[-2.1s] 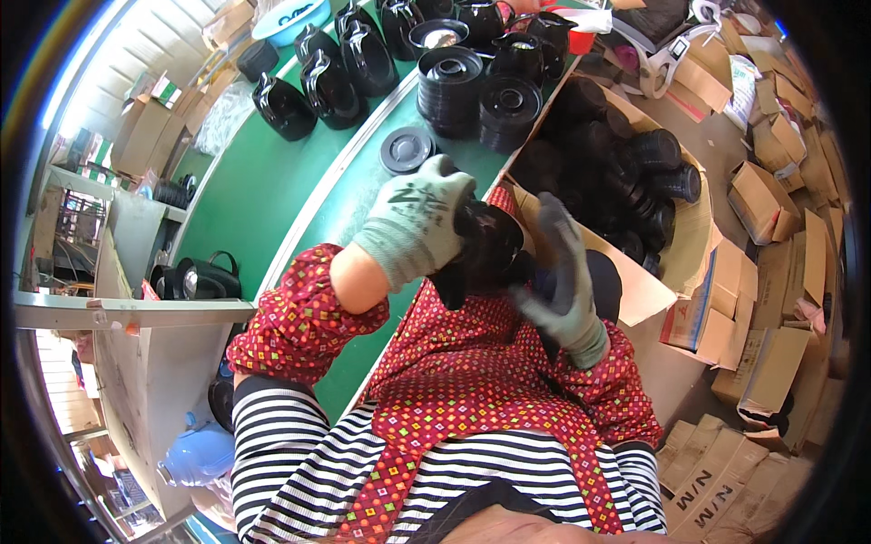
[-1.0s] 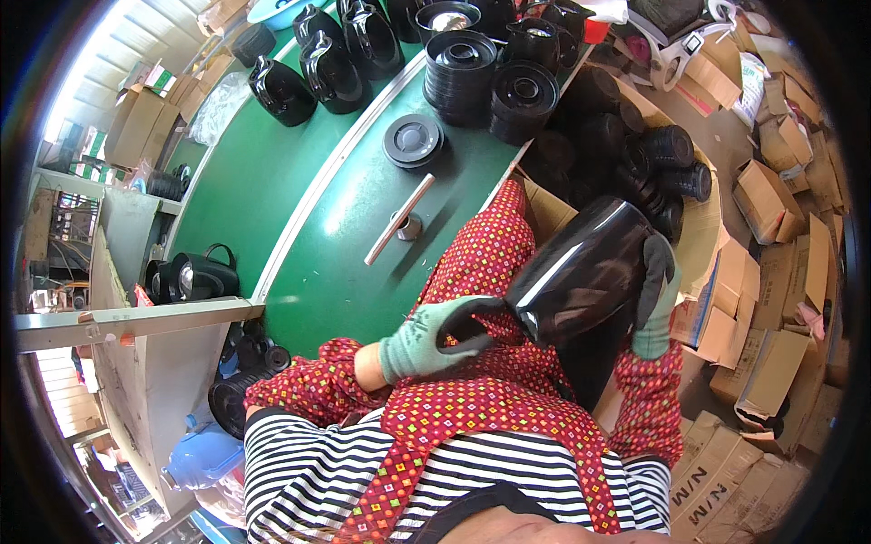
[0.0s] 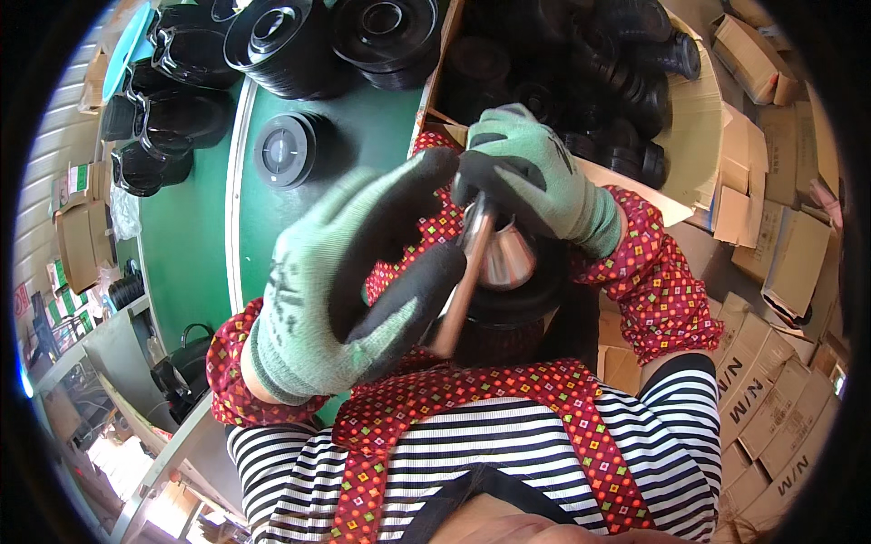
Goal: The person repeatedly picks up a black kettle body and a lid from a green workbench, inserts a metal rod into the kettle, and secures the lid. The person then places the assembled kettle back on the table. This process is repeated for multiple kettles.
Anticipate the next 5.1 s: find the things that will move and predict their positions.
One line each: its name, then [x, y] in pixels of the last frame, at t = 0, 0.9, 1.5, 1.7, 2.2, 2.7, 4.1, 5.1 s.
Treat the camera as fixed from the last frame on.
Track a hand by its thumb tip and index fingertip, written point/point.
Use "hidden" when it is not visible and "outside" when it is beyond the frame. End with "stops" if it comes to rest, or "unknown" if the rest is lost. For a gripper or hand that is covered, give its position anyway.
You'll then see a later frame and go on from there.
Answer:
black kettle: [506, 310] [506, 310] [506, 310] [506, 310] [493, 307] [432, 207] [190, 167] [190, 167]
black kettle: [188, 364] [188, 364] [188, 364] [188, 364] [188, 364] [188, 364] [177, 326] [288, 343]
metal T-handle wrench: [482, 248] [490, 235] [493, 231] [501, 220] [371, 165] [369, 189] stops
left hand: [431, 272]/[437, 175] [612, 328]/[623, 190] [466, 197]/[479, 178] [481, 186]/[497, 168] [353, 204]/[343, 201] [384, 329]/[333, 255] [206, 312]/[191, 313] [310, 290]/[342, 253]
right hand: [469, 194]/[459, 175] [482, 216]/[462, 171] [533, 254]/[515, 177] [527, 254]/[520, 178] [508, 299]/[516, 229] [514, 109]/[466, 97] [324, 242]/[316, 199] [297, 320]/[275, 264]

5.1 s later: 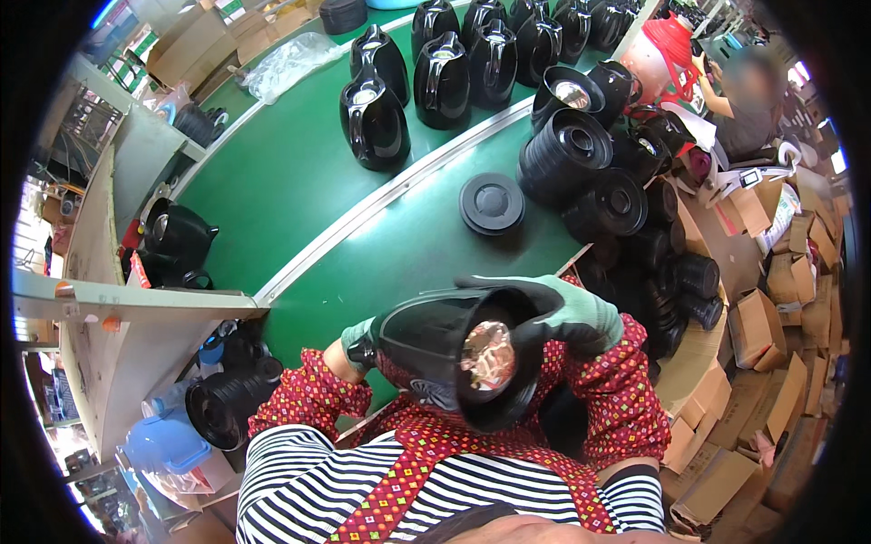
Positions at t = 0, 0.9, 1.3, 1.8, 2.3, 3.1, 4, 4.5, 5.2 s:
black kettle: [449, 351] [447, 316] [521, 363] [584, 379] [565, 385] [566, 411] [559, 403] [575, 365] [579, 378]
round black screw-on lid: hidden [524, 305] [595, 368] [629, 376] [611, 394] hidden [624, 431] [620, 394] hidden
left hand: [430, 318]/[464, 311] [437, 328]/[455, 294] [476, 336]/[476, 279] [524, 351]/[509, 265] [506, 354]/[517, 278] [536, 384]/[575, 351] [524, 404]/[557, 361] [532, 308]/[541, 289] [525, 407]/[601, 360]
right hand: [511, 342]/[468, 283] [514, 340]/[530, 252] [599, 405]/[610, 316] [637, 384]/[649, 321] [652, 369]/[599, 333] [628, 370]/[588, 342] [565, 490]/[636, 423] [632, 388]/[632, 345] [563, 420]/[594, 375]

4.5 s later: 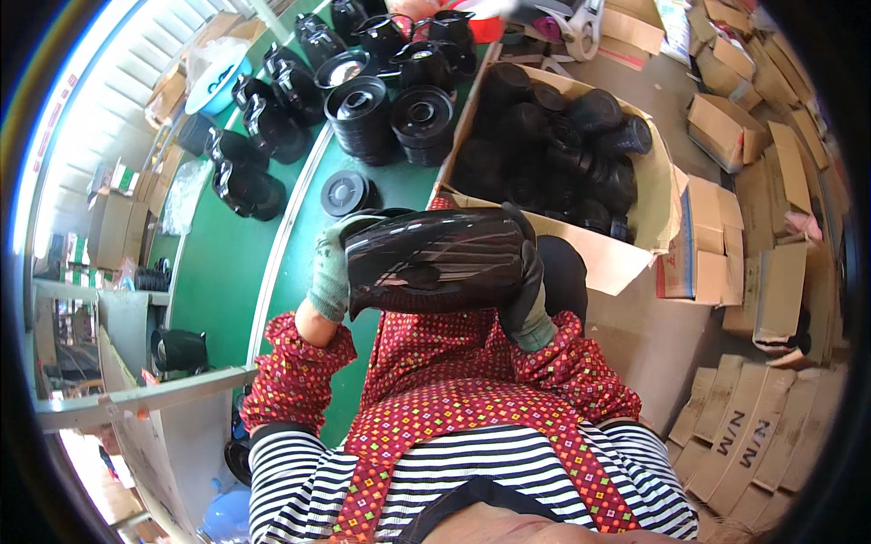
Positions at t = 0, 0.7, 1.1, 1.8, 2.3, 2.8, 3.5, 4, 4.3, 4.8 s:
black kettle: [433, 261] [437, 269] [438, 269] [505, 314] [487, 310] stops
metal T-handle wrench: [365, 243] [365, 243] [365, 243] [365, 243] [420, 186] hidden hidden hidden hidden [487, 239]
round black screw-on lid: [523, 261] hidden hidden [508, 259] [489, 263] [489, 263] [489, 263] [489, 263] [489, 263] [483, 268]
left hand: [376, 242]/[386, 224] [401, 320]/[422, 240] [426, 317]/[441, 267] [372, 292]/[352, 242] [386, 260]/[394, 214] [499, 245]/[529, 234] [513, 268]/[545, 245] [539, 232]/[536, 174] [491, 246]/[489, 192] [465, 250]/[479, 232]
right hand: [524, 247]/[506, 211] [472, 317]/[440, 257] [474, 311]/[441, 265] [498, 268]/[504, 243] [483, 242]/[462, 208] [484, 239]/[476, 222] [494, 243]/[487, 231] [466, 257]/[460, 221] [481, 241]/[480, 227] [509, 256]/[500, 217]

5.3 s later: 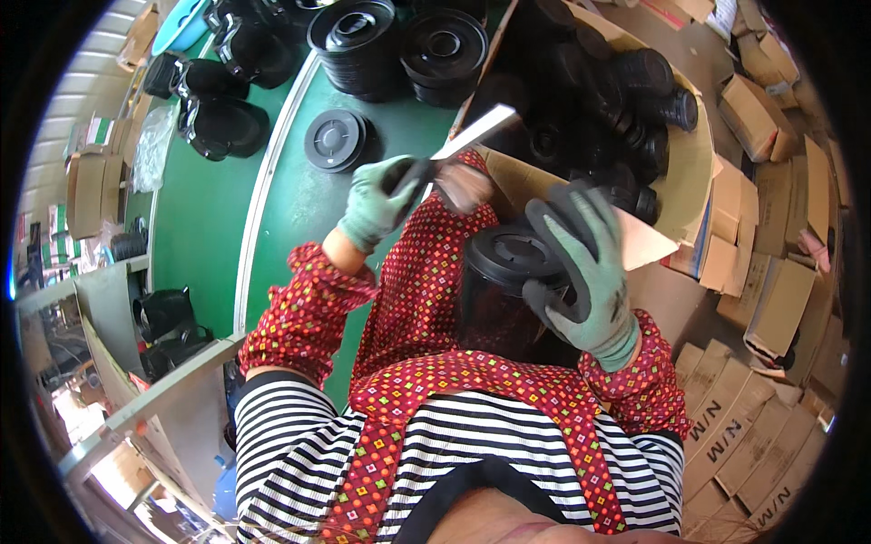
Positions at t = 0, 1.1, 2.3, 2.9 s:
black kettle: [506, 299] [195, 196] [175, 146] [175, 146]
black kettle: outside outside outside [337, 230]
metal T-handle wrench: [460, 160] [365, 243] [365, 243] hidden
left hand: [423, 175]/[422, 172] [196, 228]/[201, 221] [265, 112]/[259, 97] [347, 237]/[341, 198]
right hand: [529, 278]/[534, 210] [373, 109]/[377, 88] outside [349, 146]/[346, 107]

